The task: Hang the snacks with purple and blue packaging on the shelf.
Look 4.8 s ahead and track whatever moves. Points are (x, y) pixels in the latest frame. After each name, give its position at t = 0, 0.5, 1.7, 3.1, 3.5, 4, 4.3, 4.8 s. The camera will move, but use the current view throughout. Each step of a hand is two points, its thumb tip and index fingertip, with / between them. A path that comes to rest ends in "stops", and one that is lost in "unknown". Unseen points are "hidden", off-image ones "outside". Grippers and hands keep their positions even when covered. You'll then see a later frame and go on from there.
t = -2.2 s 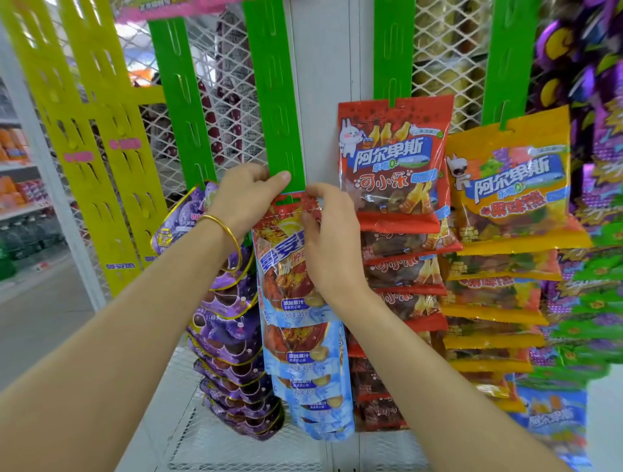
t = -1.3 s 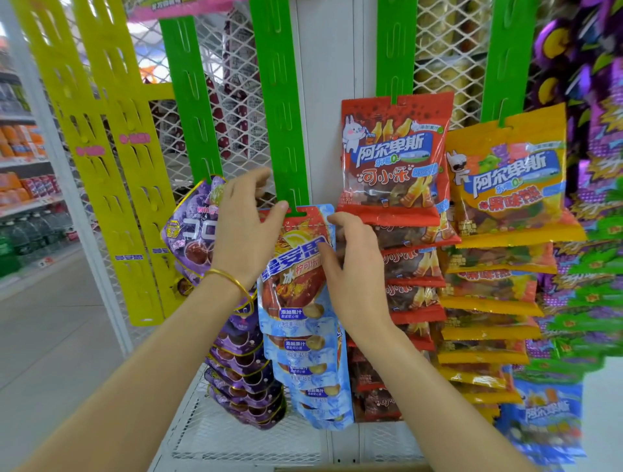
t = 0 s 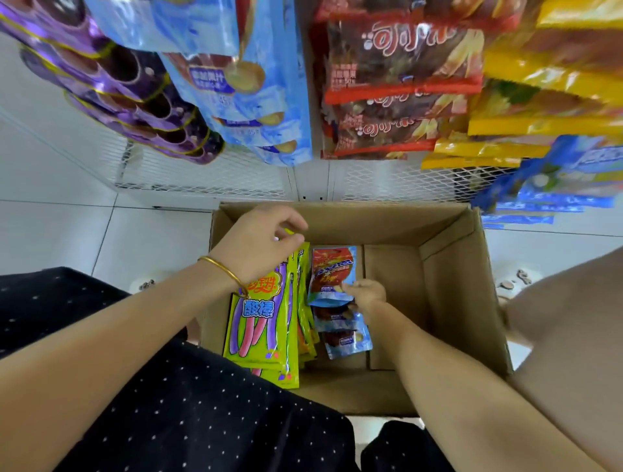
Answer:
blue and red candy pouch: (336, 317) (336, 317) (336, 317) (336, 317) (336, 317) (335, 293) (338, 287) (361, 246)
left hand: (301, 230)/(308, 223) (314, 228)/(289, 211) unknown
right hand: (342, 286)/(351, 289) (379, 283)/(388, 284) unknown

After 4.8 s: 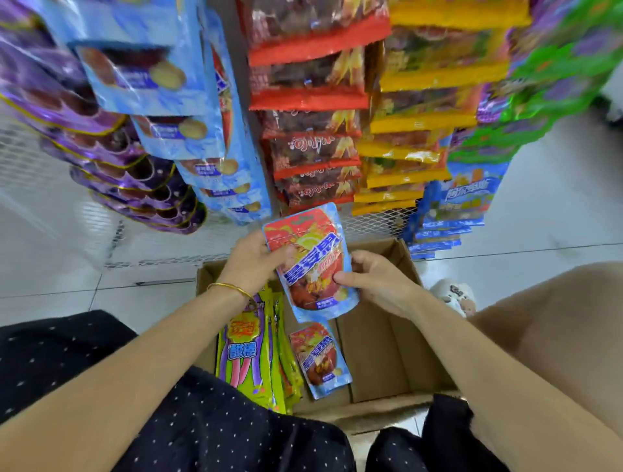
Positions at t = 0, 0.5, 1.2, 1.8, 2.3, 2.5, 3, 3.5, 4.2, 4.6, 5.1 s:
blue and red candy pouch: (311, 263) outside hidden hidden hidden hidden hidden hidden hidden hidden hidden
blue and red candy pouch: (319, 359) (319, 359) (319, 359) (319, 359) (319, 359) (319, 359) (319, 359) (319, 359) (319, 359) (319, 359) (311, 343)
left hand: (290, 251)/(293, 243) outside unknown
right hand: (333, 275)/(328, 266) outside unknown

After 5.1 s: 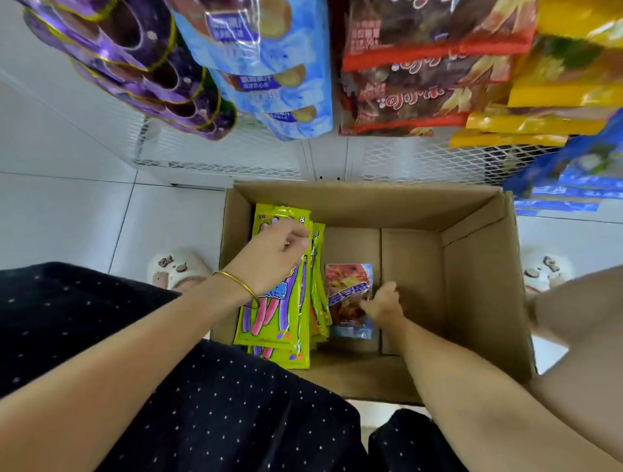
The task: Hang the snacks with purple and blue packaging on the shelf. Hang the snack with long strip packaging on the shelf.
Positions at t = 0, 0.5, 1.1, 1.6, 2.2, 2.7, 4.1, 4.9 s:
blue and red candy pouch: (349, 300) (353, 286) hidden hidden hidden hidden hidden hidden
left hand: (305, 233)/(310, 228) (317, 235)/(317, 219) (377, 4)/(388, 27) unknown
right hand: (357, 302)/(379, 295) (359, 280)/(362, 281) unknown

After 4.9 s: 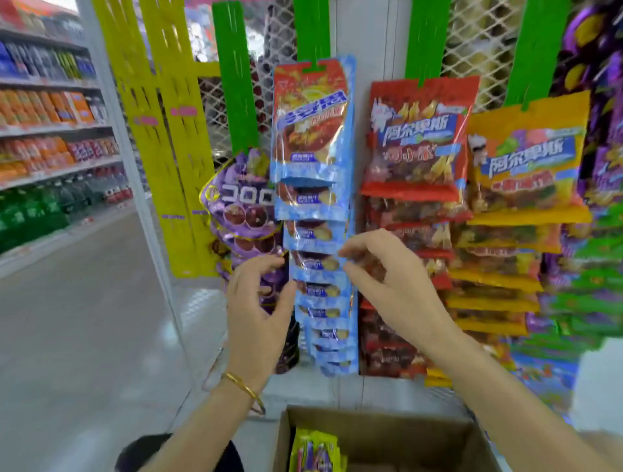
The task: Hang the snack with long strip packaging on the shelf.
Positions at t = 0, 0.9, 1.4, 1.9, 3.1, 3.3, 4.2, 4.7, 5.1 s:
long yellow-green candy stick packet: (314, 454) outside outside outside (232, 380) (228, 348) (214, 312) (217, 316) (222, 309)
open cardboard box: (385, 445) outside outside outside (227, 459) stops
left hand: (293, 279)/(288, 258) (272, 452)/(270, 439) (198, 462)/(197, 451) (206, 433)/(203, 419) (209, 251)/(201, 240) (207, 254)/(204, 247) (191, 246)/(197, 253) (194, 250)/(192, 257) (196, 246)/(196, 252)
right hand: (344, 264)/(338, 255) (323, 470)/(335, 470) outside outside (236, 354)/(243, 313) (236, 325)/(224, 289) (209, 287)/(206, 247) (209, 294)/(206, 254) (209, 287)/(208, 246)

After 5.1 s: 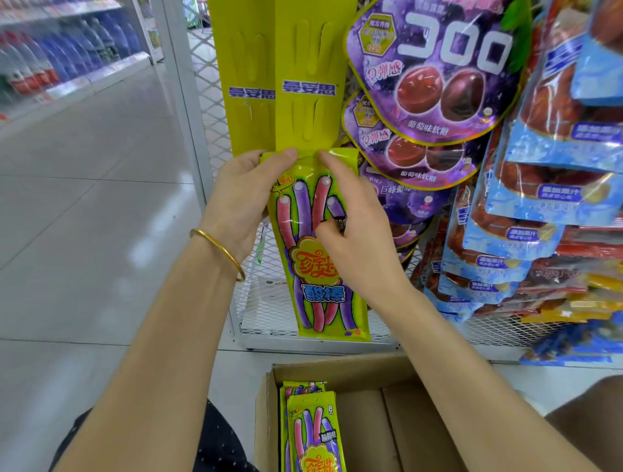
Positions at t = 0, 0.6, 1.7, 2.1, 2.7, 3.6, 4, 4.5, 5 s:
long yellow-green candy stick packet: (317, 250) (313, 257) (292, 271) stops
long yellow-green candy stick packet: (316, 446) (316, 446) (316, 446) (323, 466) (349, 339) (322, 213) (332, 210) stops
left hand: (297, 150)/(302, 161) (296, 163)/(309, 161) (294, 310)/(289, 291) (296, 313)/(296, 299) (333, 262)/(333, 255) (313, 59)/(282, 95) (311, 95)/(321, 96) (308, 101)/(314, 104) (310, 102)/(308, 113)
right hand: (324, 221)/(320, 151) (324, 233)/(323, 163) (336, 405)/(345, 391) (329, 421)/(346, 420) (343, 302)/(383, 289) (341, 132)/(341, 94) (342, 139)/(340, 92) (346, 135)/(340, 97) (341, 133)/(338, 95)

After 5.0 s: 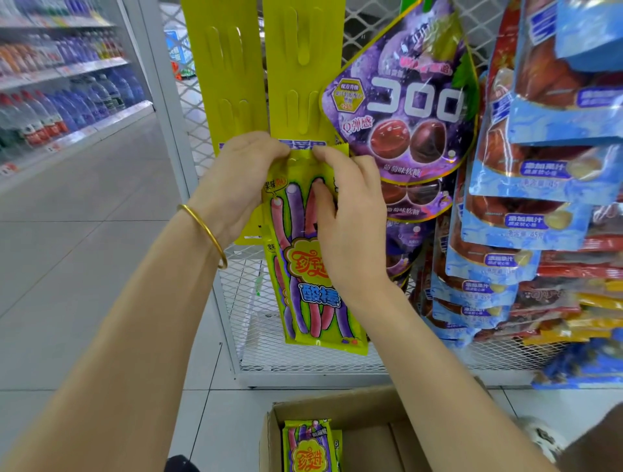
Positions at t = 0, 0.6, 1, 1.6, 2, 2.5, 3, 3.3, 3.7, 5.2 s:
long yellow-green candy stick packet: (314, 251) (313, 243) (310, 245) (310, 246) (310, 250) (301, 247) (301, 248) (303, 252) (306, 259) (305, 248)
long yellow-green candy stick packet: (310, 453) (310, 453) (310, 453) (310, 453) (310, 453) (310, 453) (310, 453) (310, 453) (310, 453) outside
left hand: (291, 152)/(288, 164) (311, 146)/(300, 161) (307, 148)/(291, 154) (311, 163)/(312, 142) (310, 173)/(318, 147) (301, 163)/(296, 145) (294, 154)/(301, 147) (296, 157)/(301, 154) (293, 188)/(293, 164) (314, 389)/(314, 369)
right hand: (321, 178)/(315, 146) (322, 176)/(321, 140) (323, 181)/(321, 144) (317, 180)/(318, 146) (321, 186)/(321, 150) (317, 180)/(320, 148) (317, 179)/(319, 148) (321, 183)/(326, 151) (323, 207)/(329, 186) (315, 462)/(331, 471)

